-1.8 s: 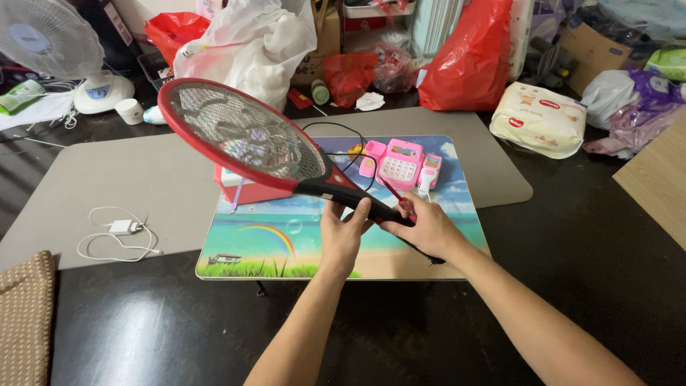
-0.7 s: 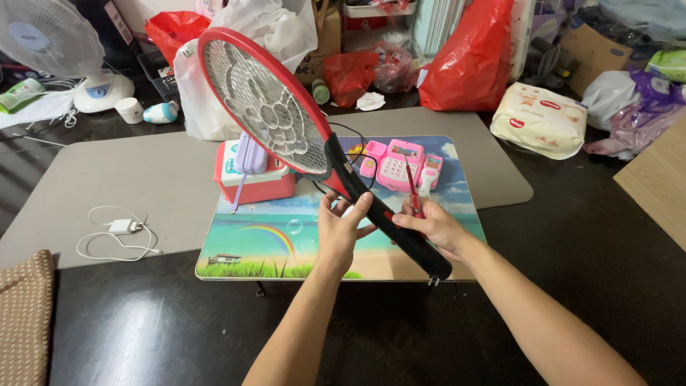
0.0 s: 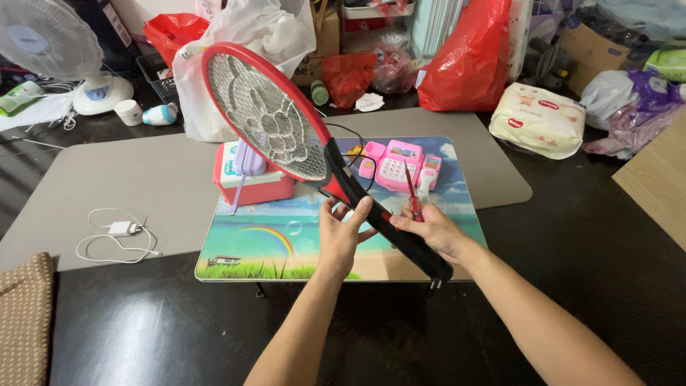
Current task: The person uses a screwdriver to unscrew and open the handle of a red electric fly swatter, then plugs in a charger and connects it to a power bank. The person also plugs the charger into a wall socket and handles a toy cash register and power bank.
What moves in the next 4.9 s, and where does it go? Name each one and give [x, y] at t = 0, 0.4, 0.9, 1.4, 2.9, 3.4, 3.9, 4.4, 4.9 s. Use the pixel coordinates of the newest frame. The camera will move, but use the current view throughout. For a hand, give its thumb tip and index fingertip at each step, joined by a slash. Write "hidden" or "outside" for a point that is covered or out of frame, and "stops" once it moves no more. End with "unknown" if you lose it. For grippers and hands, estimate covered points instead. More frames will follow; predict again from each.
red screwdriver: [413, 195] [407, 196] [409, 197] [409, 198] [399, 205] [421, 195] [420, 195] [386, 214] [390, 205]
left hand: [367, 201]/[345, 195] [369, 201]/[343, 196] [368, 202]/[341, 195] [367, 201]/[341, 194] [372, 199]/[347, 194] [375, 201]/[368, 199] [378, 199]/[367, 198] [359, 193]/[363, 190] [355, 191]/[363, 194]
right hand: [393, 219]/[415, 221] [389, 216]/[404, 223] [389, 220]/[406, 224] [391, 217]/[403, 224] [380, 241]/[388, 216] [396, 228]/[412, 216] [397, 226]/[412, 214] [380, 227]/[387, 196] [372, 239]/[393, 221]

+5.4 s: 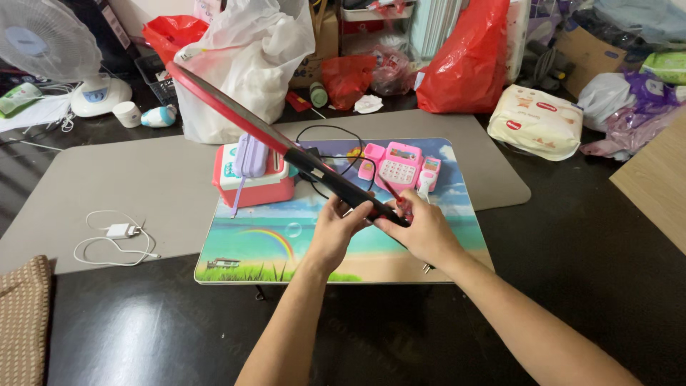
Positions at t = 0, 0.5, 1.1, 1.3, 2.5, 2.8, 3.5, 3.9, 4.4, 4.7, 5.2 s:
red and black electric fly swatter: [300, 160] [293, 166] [287, 174] [288, 174] [303, 175] [305, 178] [303, 177] [301, 179] [299, 189] [283, 239] [290, 253]
red screwdriver: [398, 198] [400, 201] [391, 210] [389, 207] [392, 209] [393, 210] [402, 203] [397, 207] [390, 217] [385, 235] [382, 240]
left hand: [365, 203]/[365, 193] [368, 210]/[359, 189] [349, 200]/[355, 190] [347, 204]/[364, 194] [368, 201]/[372, 191] [367, 201]/[370, 194] [362, 202]/[366, 193] [355, 201]/[360, 197] [355, 201]/[359, 201] [347, 227]/[349, 224] [341, 239]/[356, 248]
right hand: [376, 224]/[396, 211] [377, 229]/[388, 207] [376, 235]/[386, 209] [376, 236]/[392, 214] [378, 227]/[400, 215] [379, 228]/[399, 214] [384, 227]/[403, 213] [382, 236]/[402, 221] [381, 243]/[396, 222] [382, 254]/[395, 228] [378, 264]/[388, 235]

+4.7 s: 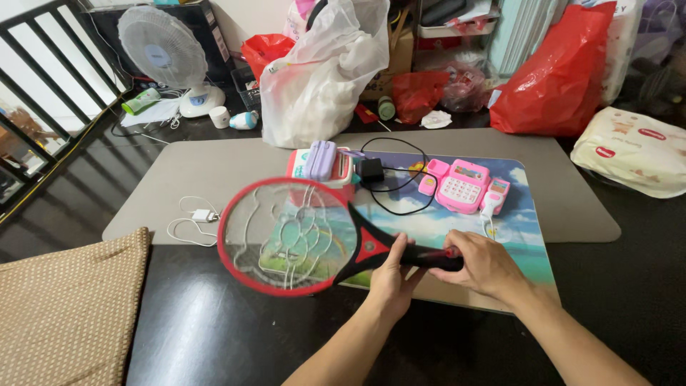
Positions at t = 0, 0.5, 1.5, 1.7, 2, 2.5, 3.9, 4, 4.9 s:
red and black electric fly swatter: [338, 243] [343, 258] [347, 256] [352, 248] stops
red screwdriver: [439, 253] [436, 258] [449, 229] [452, 233] [457, 234] [465, 226] outside outside outside
left hand: [401, 240]/[403, 238] [393, 252]/[407, 263] [398, 235]/[392, 233] [396, 245]/[386, 222] [390, 245]/[378, 221] [393, 233]/[381, 210] outside outside outside
right hand: [434, 273]/[451, 248] [429, 282]/[443, 254] [460, 245]/[463, 233] [462, 246]/[463, 233] [465, 246]/[467, 232] [472, 240]/[473, 229] outside outside outside

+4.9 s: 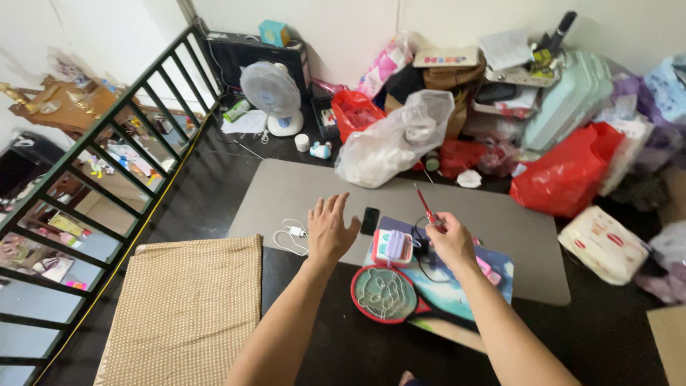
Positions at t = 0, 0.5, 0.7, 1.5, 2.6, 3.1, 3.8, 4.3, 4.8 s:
red screwdriver: [430, 212] [362, 160] [344, 145] [314, 122] [326, 209] [334, 236] [337, 245] [333, 237] [337, 203]
white charger with cable: [296, 232] [296, 232] [296, 232] [296, 232] [296, 232] [296, 232] [314, 256] [309, 237] [303, 196]
left hand: [355, 218]/[345, 192] [287, 174]/[271, 152] [272, 162]/[257, 141] [252, 128]/[243, 107] [289, 209]/[287, 194] [302, 244]/[301, 229] [305, 255]/[310, 248] [306, 243]/[303, 232] [299, 202]/[295, 189]
right hand: [428, 226]/[432, 219] [362, 171]/[367, 164] [346, 155]/[350, 149] [310, 129]/[317, 126] [324, 216]/[330, 212] [331, 243]/[337, 239] [335, 253]/[338, 250] [330, 244]/[334, 242] [332, 212]/[337, 208]

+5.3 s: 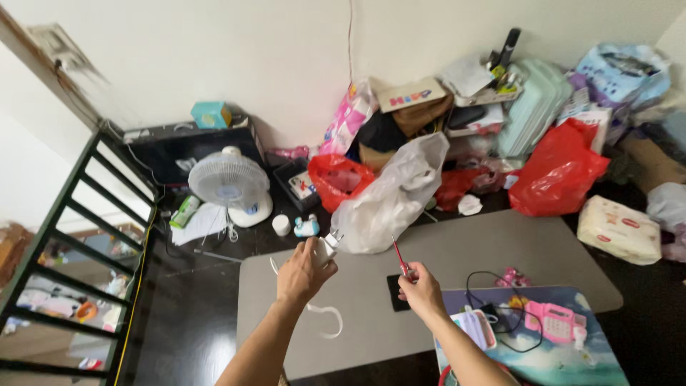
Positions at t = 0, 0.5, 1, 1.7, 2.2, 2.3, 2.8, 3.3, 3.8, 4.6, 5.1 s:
red screwdriver: [402, 262] [424, 245] [412, 253] [573, 333] outside outside outside outside outside outside [659, 344]
white charger with cable: [327, 248] [355, 224] [356, 234] [480, 265] [641, 313] [681, 332] outside outside outside outside [559, 256]
left hand: [333, 265]/[316, 246] [361, 238]/[341, 220] [372, 239]/[358, 229] [480, 268]/[462, 245] [598, 311]/[574, 273] [630, 324]/[607, 283] outside/[677, 324] outside outside outside [536, 261]/[511, 239]
right hand: [401, 279]/[403, 269] [424, 262]/[432, 236] [408, 270]/[401, 262] [549, 344]/[543, 328] outside outside outside outside outside outside [611, 342]/[618, 336]

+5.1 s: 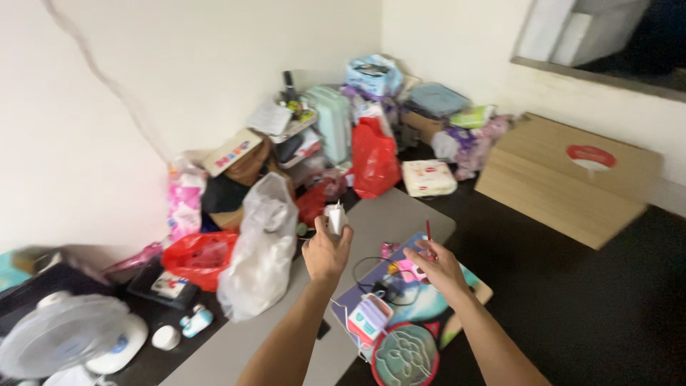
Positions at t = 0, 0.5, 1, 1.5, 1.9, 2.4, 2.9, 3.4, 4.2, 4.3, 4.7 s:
red screwdriver: [429, 237] [305, 234] [207, 240] [118, 247] [38, 276] outside outside outside outside outside outside
white charger with cable: [336, 219] [206, 242] [93, 278] outside outside outside outside outside outside outside outside
left hand: [346, 227]/[327, 220] [219, 247]/[198, 244] [109, 279]/[82, 278] [7, 297]/outside outside outside outside outside outside outside outside
right hand: [407, 252]/[414, 246] [287, 251]/[297, 245] [189, 262]/[202, 253] [101, 261]/[113, 251] [30, 286]/[42, 275] outside outside outside outside outside outside

